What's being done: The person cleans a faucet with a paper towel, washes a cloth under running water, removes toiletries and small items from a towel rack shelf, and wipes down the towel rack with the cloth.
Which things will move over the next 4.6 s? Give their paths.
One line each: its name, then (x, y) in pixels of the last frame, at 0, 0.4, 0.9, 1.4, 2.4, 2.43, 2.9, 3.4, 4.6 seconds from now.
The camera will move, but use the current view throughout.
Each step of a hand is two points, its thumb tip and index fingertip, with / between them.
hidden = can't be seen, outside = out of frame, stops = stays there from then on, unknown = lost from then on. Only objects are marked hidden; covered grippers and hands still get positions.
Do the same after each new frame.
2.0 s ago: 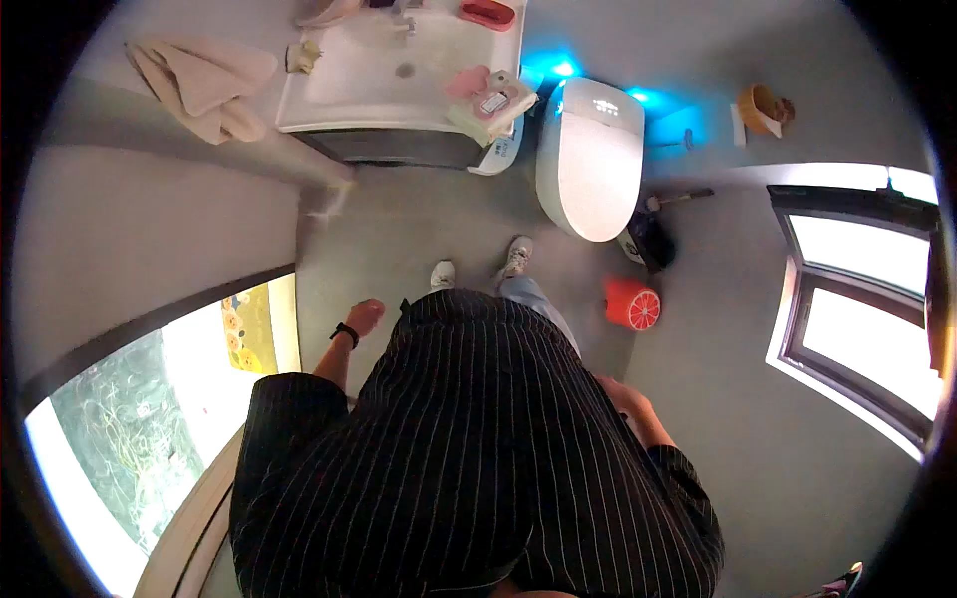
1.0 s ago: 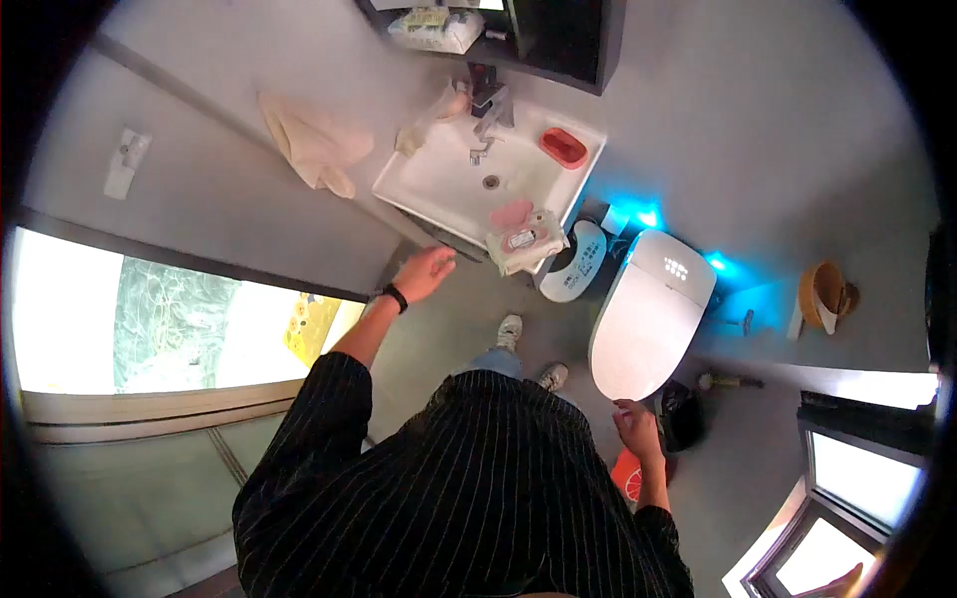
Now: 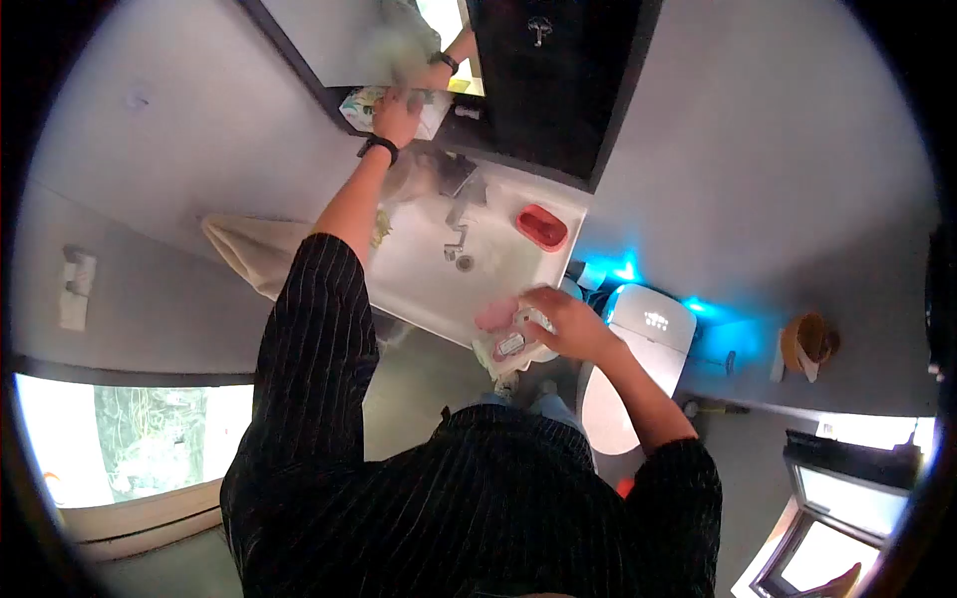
white paper towel: hidden hidden hidden (382, 91) (333, 147) (334, 156) (424, 280) (450, 304) (453, 269)
left hand: (420, 101)/(409, 86) (404, 111)/(405, 103) (389, 113)/(392, 104) (384, 90)/(379, 95) (272, 161)/(272, 147) (274, 173)/(275, 158) (394, 262)/(400, 258) (435, 304)/(437, 302) (442, 261)/(452, 260)
right hand: (532, 326)/(524, 299) (429, 153)/(414, 131) (411, 147)/(406, 134) (397, 127)/(414, 91) (403, 126)/(411, 92) (403, 127)/(411, 92) (446, 258)/(442, 268) (470, 287)/(470, 289) (482, 210)/(492, 189)

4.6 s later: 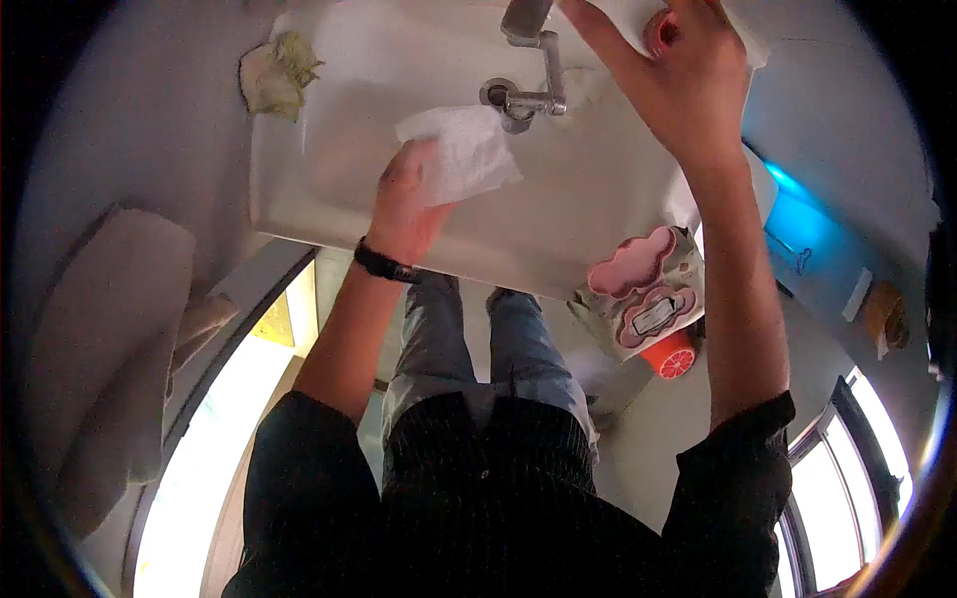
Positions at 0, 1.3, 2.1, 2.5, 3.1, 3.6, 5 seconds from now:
white paper towel: (461, 151) (499, 147) (513, 149) (514, 152) (514, 151) (513, 146) (543, 139)
wet wipes pack with pink lid: (646, 306) (646, 306) (646, 306) (637, 306) (647, 298) (645, 294) (658, 264)
left hand: (428, 140)/(450, 122) (485, 118)/(507, 113) (495, 116)/(514, 116) (498, 119)/(518, 119) (492, 124)/(517, 118) (491, 115)/(515, 105) (509, 89)/(539, 95)
right hand: (592, 9)/outside outside outside (652, 286)/(647, 210) (674, 339)/(680, 316) (668, 313)/(665, 290) (707, 297)/(693, 230)

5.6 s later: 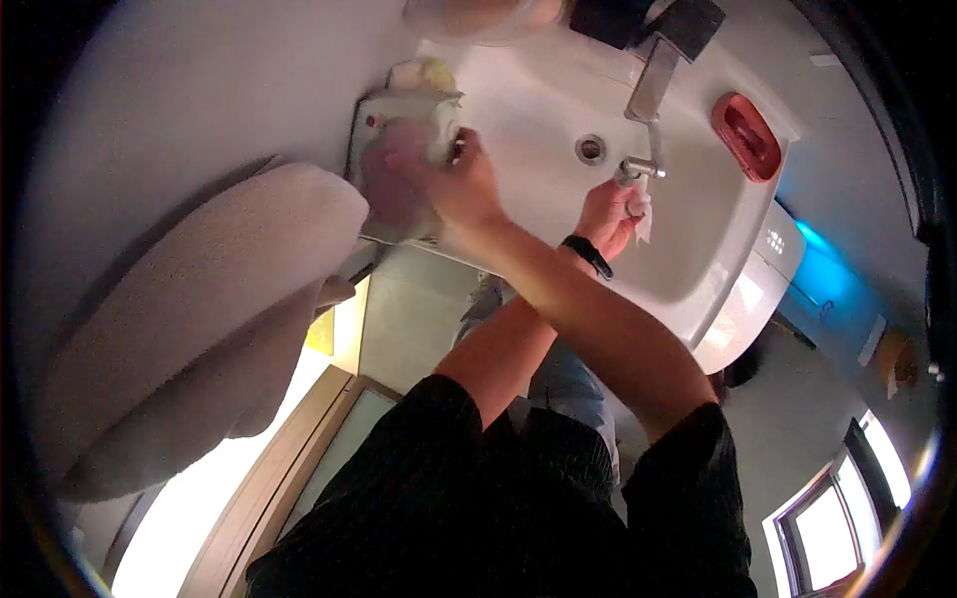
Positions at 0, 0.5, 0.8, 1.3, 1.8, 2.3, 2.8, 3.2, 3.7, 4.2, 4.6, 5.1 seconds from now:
white paper towel: (639, 209) (621, 189) (623, 204) (619, 201) (615, 198) (612, 196) hidden hidden hidden hidden (467, 183) (400, 128)
yellow-green cloth: (423, 76) (423, 76) (423, 76) (423, 76) (423, 76) (423, 76) (423, 76) (423, 76) (423, 76) (423, 76) (423, 76) (448, 62)
left hand: (633, 175)/(638, 180) (605, 166)/(618, 164) (609, 170)/(622, 168) (627, 189)/(618, 177) (615, 186)/(611, 157) (602, 176)/(604, 181) (587, 182)/(587, 173) (600, 183)/(597, 165) (608, 156)/(616, 184) (606, 175)/(597, 201) (478, 197)/(465, 168) (437, 179)/(415, 134)
right hand: (399, 157)/(447, 140) (449, 206)/(474, 157) (664, 213)/(654, 208) (627, 166)/(611, 141) (627, 181)/(601, 166) (640, 182)/(619, 171) (597, 150)/(588, 160) (607, 155)/(598, 158) (698, 221)/(668, 203) (630, 218)/(618, 219) (472, 85)/(481, 86) (475, 70)/(473, 65)

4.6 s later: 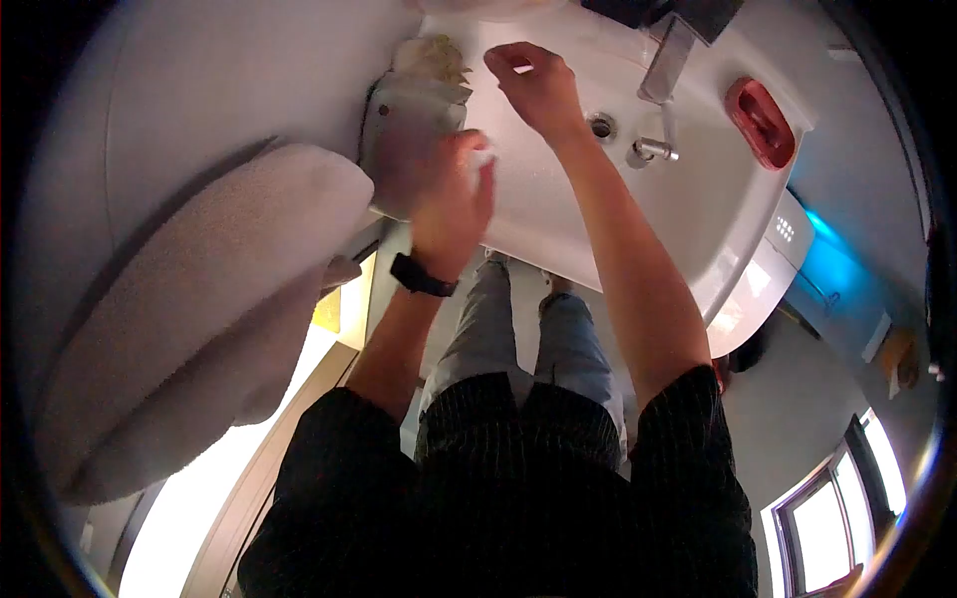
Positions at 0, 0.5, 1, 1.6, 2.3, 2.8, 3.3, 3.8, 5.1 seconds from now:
white paper towel: (481, 155) (412, 100) stops
yellow-green cloth: (431, 60) (462, 34) (571, 139) (627, 172) (622, 171) (631, 188) (624, 158) (610, 153) (648, 183)
left hand: (493, 170)/(481, 139) (450, 152)/(428, 105) (548, 169)/(545, 136) (606, 145)/(600, 139) (569, 136)/(569, 139) (621, 169)/(617, 145) (587, 119)/(593, 122) (582, 125)/(593, 121) (594, 140)/(591, 152)
right hand: (487, 57)/(495, 59) (489, 42)/(487, 38) (598, 152)/(592, 152) (653, 179)/(646, 182) (664, 191)/(671, 196) (656, 184)/(656, 183) (681, 195)/(676, 197) (659, 165)/(652, 163) (714, 205)/(703, 201)

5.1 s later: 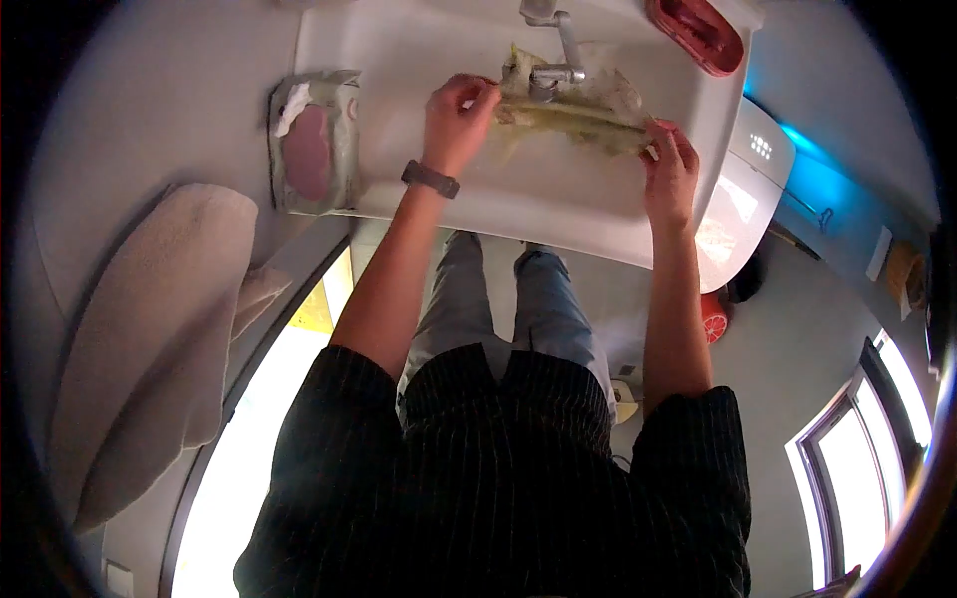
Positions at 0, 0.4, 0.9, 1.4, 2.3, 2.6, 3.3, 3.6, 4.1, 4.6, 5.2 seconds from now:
yellow-green cloth: (568, 117) (564, 114) (576, 119) (593, 128) (591, 87) (592, 90) (591, 107) (593, 106) (590, 122) (547, 116) (509, 109)
left hand: (493, 85)/(496, 99) (483, 89)/(505, 75) (504, 76)/(508, 90) (520, 92)/(522, 87) (526, 89)/(519, 43) (519, 72)/(520, 34) (525, 104)/(527, 84) (527, 96)/(522, 97) (521, 81)/(529, 90) (476, 87)/(481, 90) (433, 92)/(438, 94)
right hand: (655, 126)/(642, 124) (667, 123)/(653, 124) (656, 117)/(651, 116) (656, 139)/(662, 122) (660, 109)/(676, 100) (658, 110)/(673, 108) (655, 135)/(650, 108) (649, 129)/(652, 121) (659, 137)/(650, 133) (623, 132)/(614, 128) (587, 125)/(578, 121)

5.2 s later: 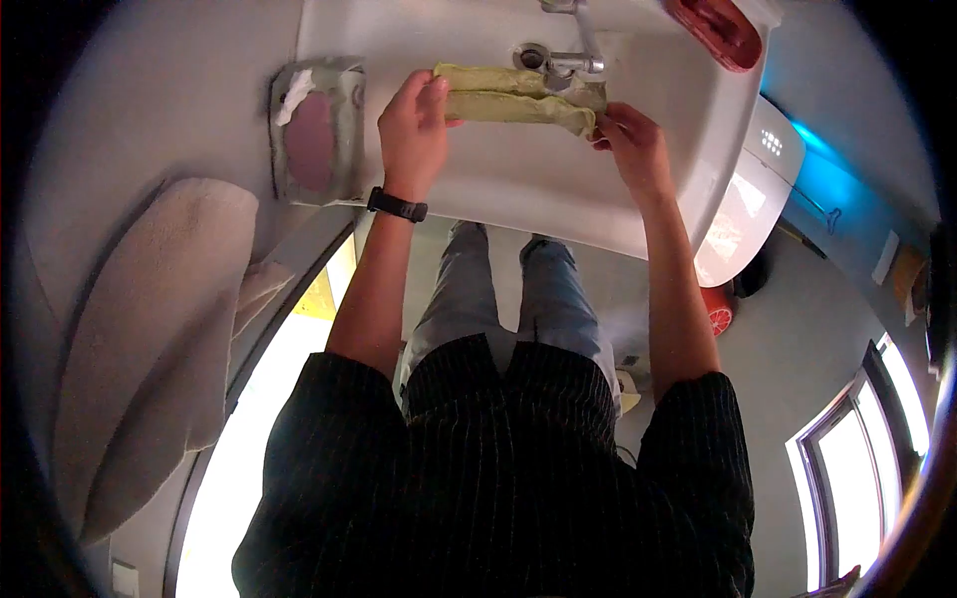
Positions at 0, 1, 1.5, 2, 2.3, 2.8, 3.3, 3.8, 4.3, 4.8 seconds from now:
yellow-green cloth: (522, 99) (478, 98) (498, 92) (520, 91) (529, 92) (518, 64) (557, 70) (555, 88) (574, 86) (552, 71)
left hand: (443, 80)/(448, 82) (401, 87)/(410, 83) (449, 89)/(434, 66) (457, 85)/(444, 63) (495, 93)/(481, 46) (517, 79)/(509, 59) (548, 62)/(547, 52) (547, 62)/(554, 75) (536, 81)/(541, 68) (549, 79)/(543, 61)
right hand: (601, 117)/(592, 112) (568, 89)/(556, 83) (584, 84)/(567, 85) (606, 92)/(596, 89) (597, 84)/(587, 81) (578, 69)/(566, 60) (565, 55)/(530, 42) (598, 58)/(558, 61) (641, 61)/(597, 54) (567, 55)/(539, 51)

